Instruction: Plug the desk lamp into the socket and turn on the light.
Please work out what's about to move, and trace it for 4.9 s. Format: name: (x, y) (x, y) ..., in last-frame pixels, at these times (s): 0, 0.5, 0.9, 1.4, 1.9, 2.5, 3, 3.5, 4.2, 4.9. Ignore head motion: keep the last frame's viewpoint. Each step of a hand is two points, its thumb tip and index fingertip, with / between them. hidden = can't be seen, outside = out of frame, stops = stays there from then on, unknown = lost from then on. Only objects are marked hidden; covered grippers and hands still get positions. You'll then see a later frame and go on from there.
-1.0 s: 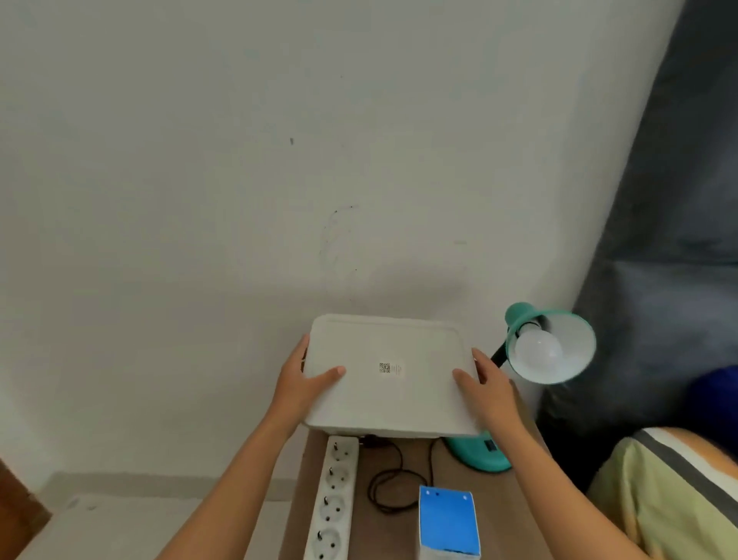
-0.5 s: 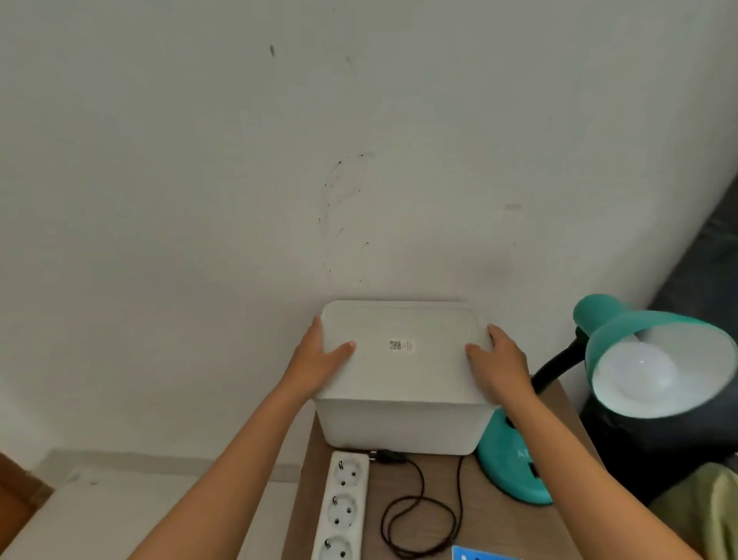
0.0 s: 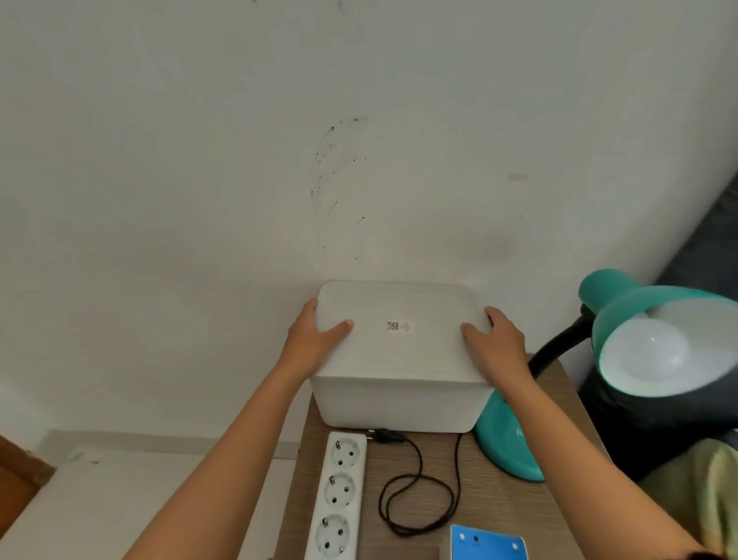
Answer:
black lamp plug with cord: (386, 436) (386, 436) (386, 436) (381, 437) (383, 440) (370, 427) (359, 445) (350, 446) (344, 450) (344, 450)
left hand: (353, 319)/(327, 296) (337, 356)/(325, 345) (343, 480)/(336, 454) (360, 526)/(323, 464) (358, 527)/(319, 465) (361, 529)/(319, 468) (359, 527)/(319, 467) (360, 526)/(318, 467) (415, 479)/(389, 435) (564, 460)/(516, 427)
right hand: (470, 321)/(484, 312) (459, 361)/(472, 334) (391, 456)/(387, 434) (385, 446)/(384, 433) (396, 450)/(389, 441) (371, 433)/(376, 427) (351, 449)/(344, 444) (339, 456)/(341, 444) (447, 454)/(440, 431) (602, 466)/(597, 430)

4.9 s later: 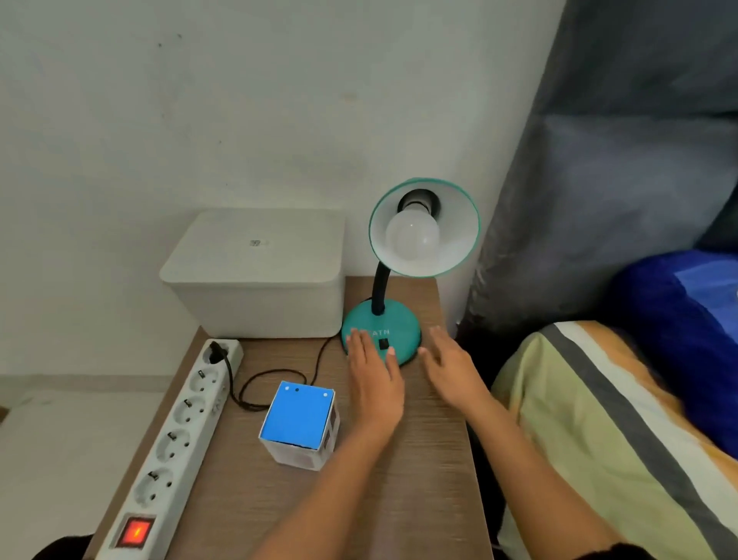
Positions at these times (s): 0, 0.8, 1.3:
left hand: (390, 346)/(360, 325) (370, 350)/(343, 334) (369, 349)/(343, 332)
right hand: (420, 349)/(430, 325) (382, 336)/(400, 317) (382, 337)/(407, 309)

